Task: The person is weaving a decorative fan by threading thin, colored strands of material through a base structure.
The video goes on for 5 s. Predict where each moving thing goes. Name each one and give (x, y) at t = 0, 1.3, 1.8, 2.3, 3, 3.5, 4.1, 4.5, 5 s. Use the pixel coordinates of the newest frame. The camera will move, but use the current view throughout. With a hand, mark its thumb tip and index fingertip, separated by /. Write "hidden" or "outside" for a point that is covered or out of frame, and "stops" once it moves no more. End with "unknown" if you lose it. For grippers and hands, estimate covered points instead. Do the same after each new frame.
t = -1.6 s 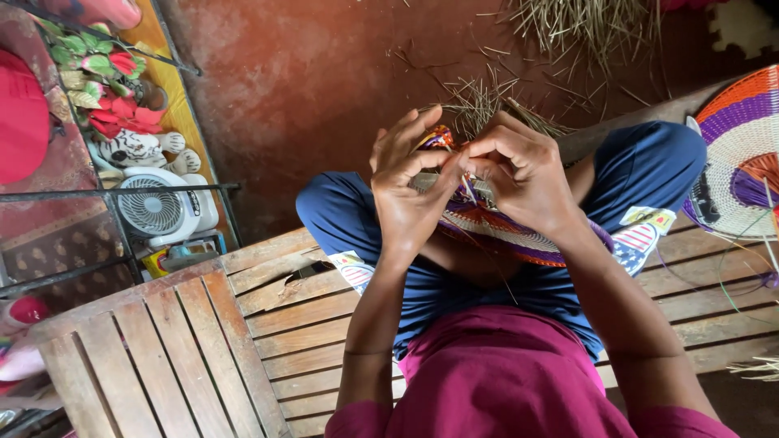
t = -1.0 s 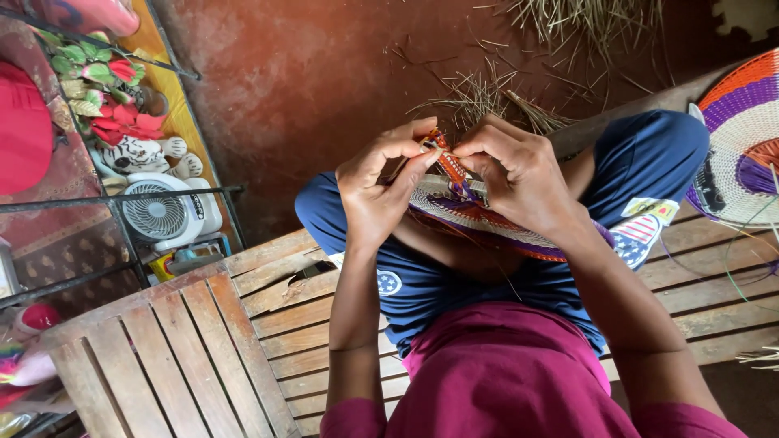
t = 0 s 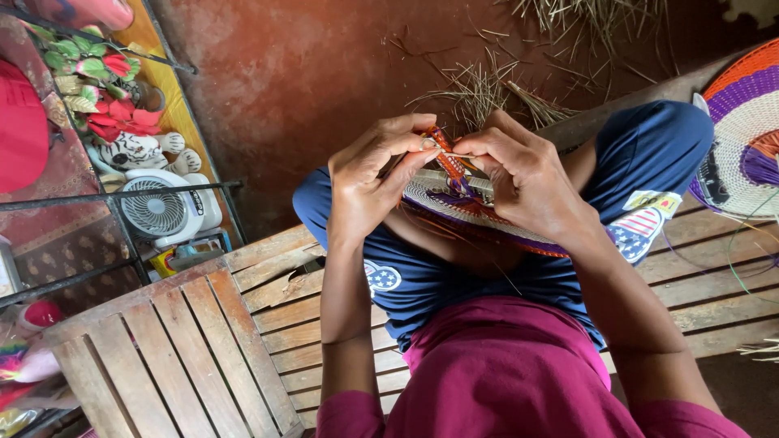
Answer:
woven purple, cream and orange fan with braided handle: (475, 207) (478, 207) (477, 209) (476, 210) (451, 209) (460, 213) stops
left hand: (439, 148)/(430, 149) (443, 143)/(441, 139) (441, 144)/(434, 139) (440, 148)/(430, 143) (408, 152)/(396, 147) (422, 145)/(410, 137) (427, 141)/(415, 133) (430, 143)/(418, 135) (430, 148)/(418, 140)
right hand: (479, 151)/(458, 156) (488, 172)/(483, 175) (497, 160)/(461, 139) (466, 157)/(457, 155) (442, 175)/(432, 176) (447, 159)/(436, 162) (457, 152)/(441, 153) (461, 150)/(445, 154) (459, 143)/(450, 158)

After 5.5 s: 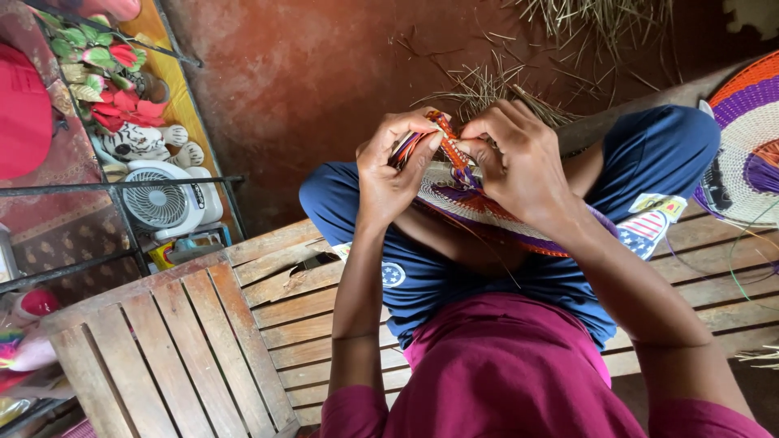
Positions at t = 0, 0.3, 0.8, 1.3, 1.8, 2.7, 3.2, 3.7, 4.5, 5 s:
small pointed wooden weaving stick: (469, 159) hidden hidden hidden hidden hidden hidden hidden (481, 140) (483, 135)
left hand: (440, 137)/(431, 128) (395, 127)/(406, 131) (471, 177)/(458, 184) (454, 173)/(447, 172) (449, 176)/(446, 170) (426, 155)/(417, 152) (443, 150)/(435, 150) (460, 148)/(452, 149) (459, 146)/(454, 144) (457, 154)/(447, 151)
right hand: (466, 137)/(466, 137) (468, 148)/(458, 143) (475, 149)/(457, 143) (463, 148)/(449, 147) (460, 152)/(454, 154) (489, 147)/(461, 160) (484, 158)/(472, 171) (504, 161)/(497, 158) (492, 151)/(489, 145) (496, 147)/(489, 137)

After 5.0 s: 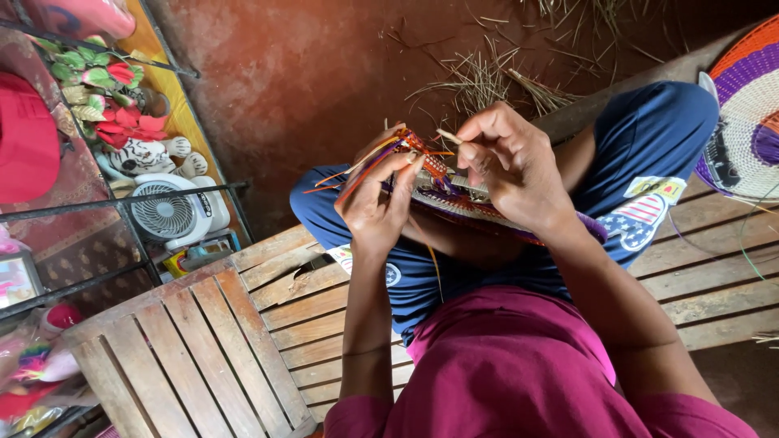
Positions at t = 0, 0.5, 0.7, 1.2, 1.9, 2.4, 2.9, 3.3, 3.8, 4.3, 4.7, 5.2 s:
woven purple, cream and orange fan with braided handle: (460, 204) (458, 202) (453, 204) (454, 203) (495, 193) (604, 192) (597, 190) (612, 186) (643, 173) (648, 166) (646, 166) (640, 163)
knife with black handle: (718, 150) (718, 150) (718, 150) (718, 150) (718, 150) (718, 150) (718, 150) (718, 150) (711, 118) outside outside (778, 102)
small pointed wooden weaving stick: (450, 136) (449, 128) (449, 119) (442, 113) (547, 106) hidden hidden hidden outside stops
left hand: (423, 159)/(412, 157) (424, 145)/(418, 144) (425, 144)/(419, 146) (431, 148)/(423, 143) (486, 117)/(462, 115) (592, 95)/(580, 67) (634, 127)/(613, 113) (655, 128)/(638, 112) (732, 84)/(741, 70) (765, 79)/(762, 78) outside (742, 52)/(730, 61)
right hand: (465, 147)/(457, 138) (477, 152)/(438, 158) (457, 150)/(437, 152) (439, 152)/(442, 155) (512, 156)/(526, 144) (673, 163)/(667, 166) (748, 103)/(738, 129) (729, 118)/(742, 107) (703, 163)/(731, 128) (776, 163)/outside (769, 140)/outside (750, 128)/outside

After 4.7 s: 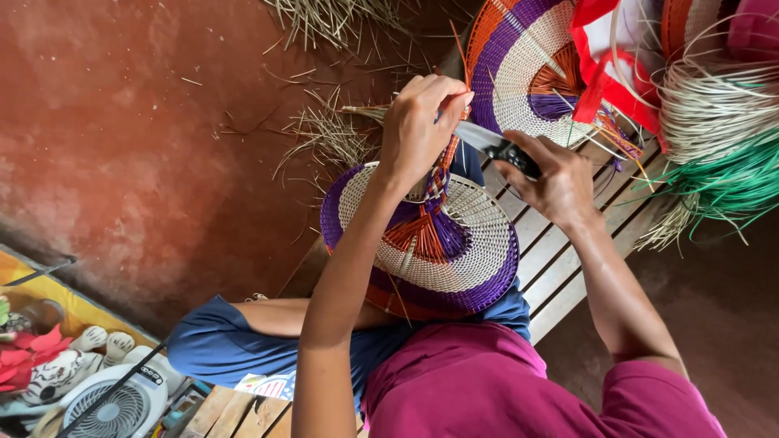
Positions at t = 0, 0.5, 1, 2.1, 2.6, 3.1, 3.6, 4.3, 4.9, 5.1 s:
knife with black handle: (499, 147) (484, 134) (489, 131) (482, 130) (487, 127) (472, 119) (492, 139) (492, 139) (490, 130) (491, 126)
left hand: (468, 99)/(465, 96) (433, 108)/(432, 115) (449, 109)/(447, 113) (443, 107)/(432, 89) (446, 107)/(438, 110) (505, 147)/(501, 156) (430, 134)/(433, 105) (442, 134)/(439, 133) (439, 116)/(436, 118) (443, 115)/(440, 116)
right hand: (500, 162)/(507, 134) (485, 153)/(495, 125) (488, 147)/(498, 118) (478, 148)/(486, 115) (483, 145)/(492, 112) (485, 144)/(481, 114) (498, 159)/(502, 129) (492, 156)/(500, 127) (492, 149)/(498, 119) (489, 142)/(499, 115)

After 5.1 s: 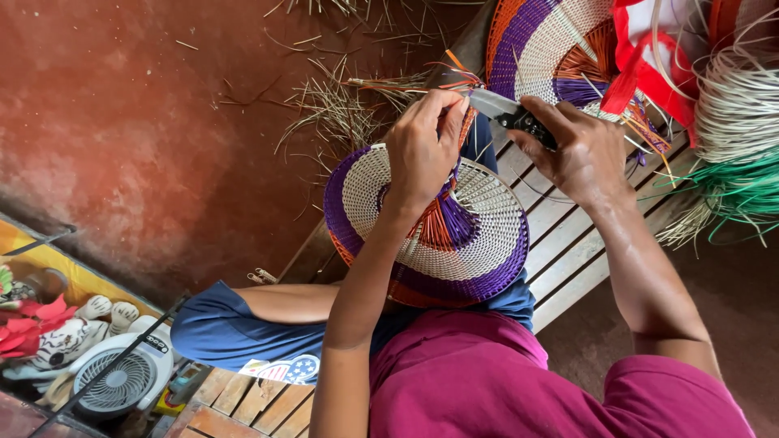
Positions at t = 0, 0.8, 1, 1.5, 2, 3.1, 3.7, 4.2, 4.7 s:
woven purple, cream and orange fan with braided handle: (430, 221) (429, 217) (429, 217) (431, 219) (430, 217) (363, 286) (327, 343) (317, 356) (304, 363)
knife with black handle: (514, 116) (552, 124) (567, 90) (559, 79) (566, 88) stops
small pointed wooden weaving stick: (585, 49) (585, 49) (585, 49) (585, 49) (585, 49) (512, 100) (237, 313) (216, 307) (218, 306)
left hand: (465, 104)/(461, 105) (285, 64)/(291, 75) (323, 68)/(283, 42) (468, 105)/(466, 90) (468, 81)/(464, 54) (223, 250)/(209, 241) (183, 343)/(164, 341) (172, 380)/(154, 382) (168, 398)/(150, 399)
right hand: (512, 135)/(525, 104) (547, 139)/(565, 117) (561, 112)/(584, 90) (555, 99)/(570, 60) (525, 72)/(537, 58) (505, 147)/(508, 143) (248, 343)/(224, 347) (228, 362)/(208, 372) (235, 359)/(201, 369)

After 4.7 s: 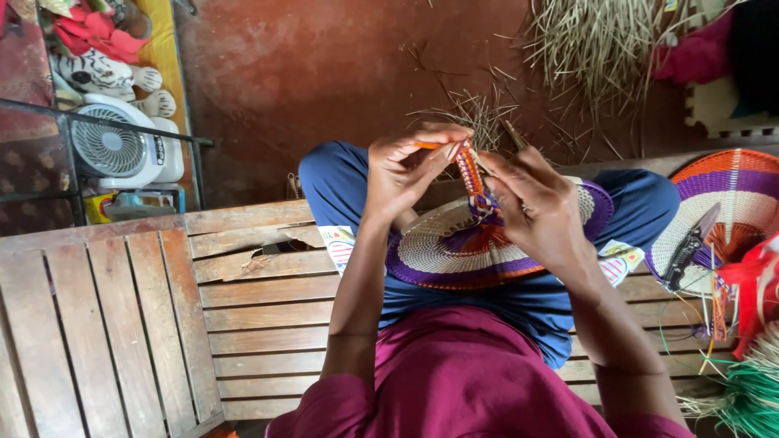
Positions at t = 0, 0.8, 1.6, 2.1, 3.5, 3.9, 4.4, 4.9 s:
woven purple, cream and orange fan with braided handle: (489, 234) (510, 226) (527, 220) (522, 218) (518, 211) (534, 214) (534, 220) (529, 212)
small pointed wooden weaving stick: (514, 135) (559, 131) hidden hidden hidden hidden hidden hidden
left hand: (460, 151)/(465, 137) (510, 135)/(516, 126) (551, 121)/(572, 107) (531, 137)/(564, 117) (526, 144)/(522, 142) (566, 172)/(563, 163) (574, 184)/(570, 172) (553, 108)/(541, 108)
right hand: (497, 177)/(479, 158) (534, 174)/(517, 147) (569, 159)/(563, 138) (557, 150)/(556, 133) (539, 137)/(542, 140) (573, 146)/(579, 146) (563, 147)/(567, 146) (554, 123)/(553, 119)

